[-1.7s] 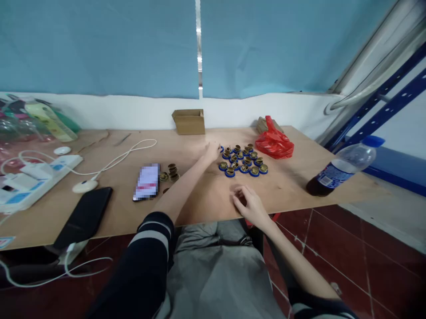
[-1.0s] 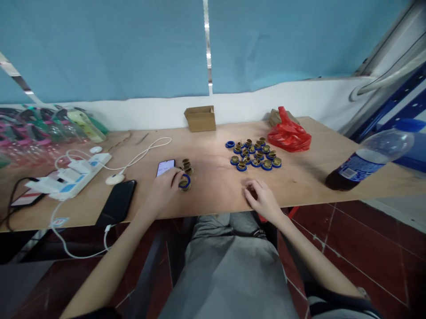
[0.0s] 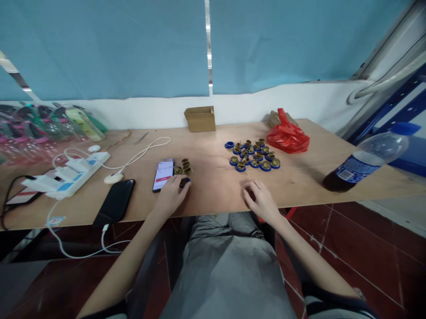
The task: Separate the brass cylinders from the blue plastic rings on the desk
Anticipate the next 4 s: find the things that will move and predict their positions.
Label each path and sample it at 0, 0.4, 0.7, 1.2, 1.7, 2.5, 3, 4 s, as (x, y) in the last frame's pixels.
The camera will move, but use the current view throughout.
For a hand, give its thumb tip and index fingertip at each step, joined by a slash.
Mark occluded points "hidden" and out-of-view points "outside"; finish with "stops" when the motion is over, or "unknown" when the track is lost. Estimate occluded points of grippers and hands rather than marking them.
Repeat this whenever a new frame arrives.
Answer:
blue plastic ring: (185, 183) (185, 182) (184, 179) (187, 178) (196, 192) (218, 207) (228, 204) (223, 209)
brass cylinder with flap: (184, 182) (184, 180) (183, 178) (187, 176) (195, 189) (219, 209) (229, 207) (223, 210)
left hand: (188, 183)/(188, 178) (188, 182)/(187, 176) (188, 181)/(186, 173) (190, 180)/(191, 172) (201, 194)/(196, 185) (223, 214)/(221, 203) (224, 216)/(224, 197) (222, 212)/(221, 207)
right hand: (245, 190)/(243, 192) (245, 190)/(244, 192) (245, 191)/(244, 193) (245, 191)/(244, 194) (245, 192)/(244, 194) (226, 213)/(222, 203) (234, 205)/(229, 201) (229, 211)/(225, 204)

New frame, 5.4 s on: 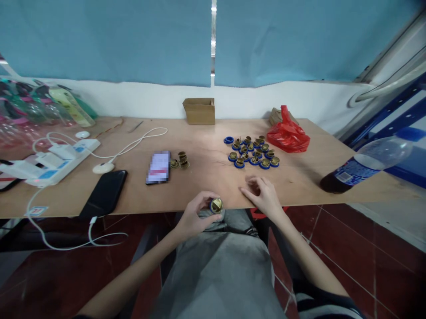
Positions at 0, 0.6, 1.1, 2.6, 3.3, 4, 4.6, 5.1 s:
blue plastic ring: (216, 206) (219, 211) (219, 211) (215, 220) (215, 221) (216, 222) (215, 220) (212, 220)
brass cylinder with flap: (217, 205) (219, 210) (219, 210) (216, 220) stops
left hand: (220, 215)/(217, 200) (223, 222)/(220, 204) (223, 222)/(220, 204) (218, 234)/(218, 219) unknown
right hand: (243, 188)/(249, 185) (243, 187)/(247, 187) (245, 188)/(247, 191) (227, 204)/(227, 210) (226, 203)/(226, 209) (223, 213)/(223, 217) (226, 209)/(228, 217) (222, 212)/(224, 219)

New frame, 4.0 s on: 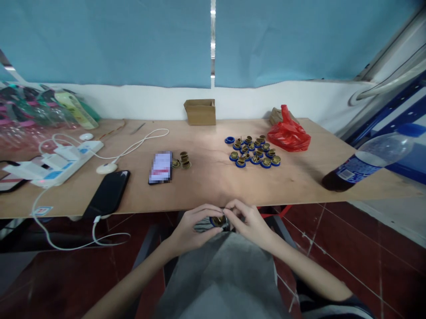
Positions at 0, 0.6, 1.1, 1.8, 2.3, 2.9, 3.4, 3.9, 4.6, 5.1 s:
left hand: (220, 227)/(224, 217) (219, 225)/(224, 212) (219, 224)/(217, 207) (219, 224)/(219, 209) (218, 227)/(223, 210) (215, 229)/(223, 223) (215, 227)/(222, 220) (220, 225)/(217, 206) (223, 230)/(221, 209) (226, 234)/(224, 217)
right hand: (224, 211)/(224, 216) (227, 207)/(229, 215) (223, 210)/(225, 217) (218, 216)/(226, 223) (221, 225)/(233, 230) (219, 228)/(224, 238) (219, 227)/(224, 237) (219, 223)/(225, 220) (224, 217)/(228, 213) (225, 217)/(230, 213)

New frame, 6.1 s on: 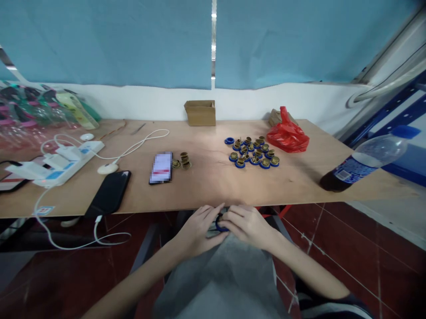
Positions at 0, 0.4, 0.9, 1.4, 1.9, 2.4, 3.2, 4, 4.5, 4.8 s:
blue plastic ring: (221, 224) (254, 173) (247, 169) (239, 165) stops
brass cylinder with flap: (242, 187) (256, 169) (248, 165) (240, 162) stops
blue plastic ring: (229, 141) (229, 141) (229, 141) (229, 141) (228, 140) (225, 137) (218, 167) stops
brass cylinder with flap: (185, 160) (185, 160) (185, 160) (185, 160) (195, 159) (215, 164) (218, 168) stops
left hand: (225, 229)/(227, 207) (214, 212)/(214, 191) (214, 212)/(214, 192) (187, 170)/(182, 157) (193, 168)/(195, 159) (213, 167)/(217, 165) (214, 176)/(216, 164) (210, 169)/(215, 167) stops
right hand: (223, 222)/(224, 225) (257, 167)/(258, 170) (247, 172)/(249, 174) (243, 165)/(246, 168) (230, 143)/(228, 141) (227, 142)/(219, 137) (221, 174)/(217, 160) (221, 170)/(216, 159) (223, 168)/(216, 160) (223, 169)/(215, 162)

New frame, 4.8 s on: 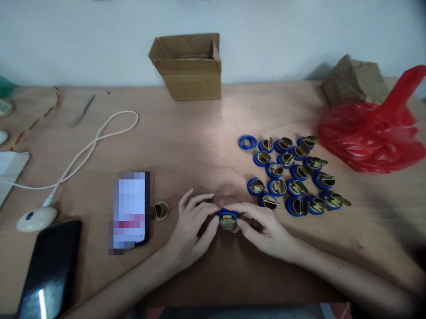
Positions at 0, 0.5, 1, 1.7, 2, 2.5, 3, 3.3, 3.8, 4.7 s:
blue plastic ring: (228, 216) (228, 218) (228, 211) (231, 213) (233, 213) (230, 211) (231, 210) (232, 212) (236, 212) (238, 222)
brass cylinder with flap: (228, 222) (228, 227) (229, 215) (227, 217) (228, 215) (228, 213) (232, 211) (233, 211) (237, 213) (238, 213)
brass cylinder with flap: hidden hidden hidden hidden (207, 215) (211, 210) (214, 209) (216, 212) (217, 215) (210, 205)
left hand: (213, 216)/(221, 215) (214, 217)/(220, 219) (217, 219)/(226, 205) (215, 221)/(227, 204) (210, 213)/(216, 196) (215, 214)/(213, 197) (213, 214)/(217, 201) (217, 217)/(219, 204) (218, 220)/(222, 206) (218, 211)/(212, 196)
right hand: (238, 221)/(224, 210) (237, 224)/(228, 209) (236, 220)/(233, 204) (232, 224)/(224, 217) (233, 222)/(227, 214) (233, 221)/(228, 206) (236, 219)/(230, 206) (234, 221)/(238, 216) (236, 220)/(237, 209) (247, 144)/(243, 137)

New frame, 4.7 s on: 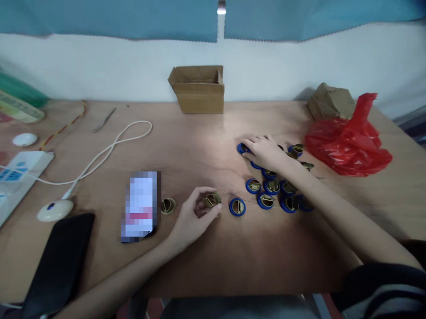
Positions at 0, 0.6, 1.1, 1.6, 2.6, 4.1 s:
blue plastic ring: (244, 148) (228, 212) (226, 209) stops
brass cylinder with flap: (212, 200) (217, 206) (226, 210) stops
left hand: (219, 206)/(214, 193) (223, 218)/(222, 199) (218, 217)/(224, 197) (218, 210)/(225, 194) (226, 215)/(228, 201) (220, 206)/(227, 201)
right hand: (245, 151)/(242, 144) (225, 226)/(228, 208) (226, 220)/(223, 200) (239, 208)/(235, 199) (237, 203)/(228, 199) (234, 205)/(227, 211)

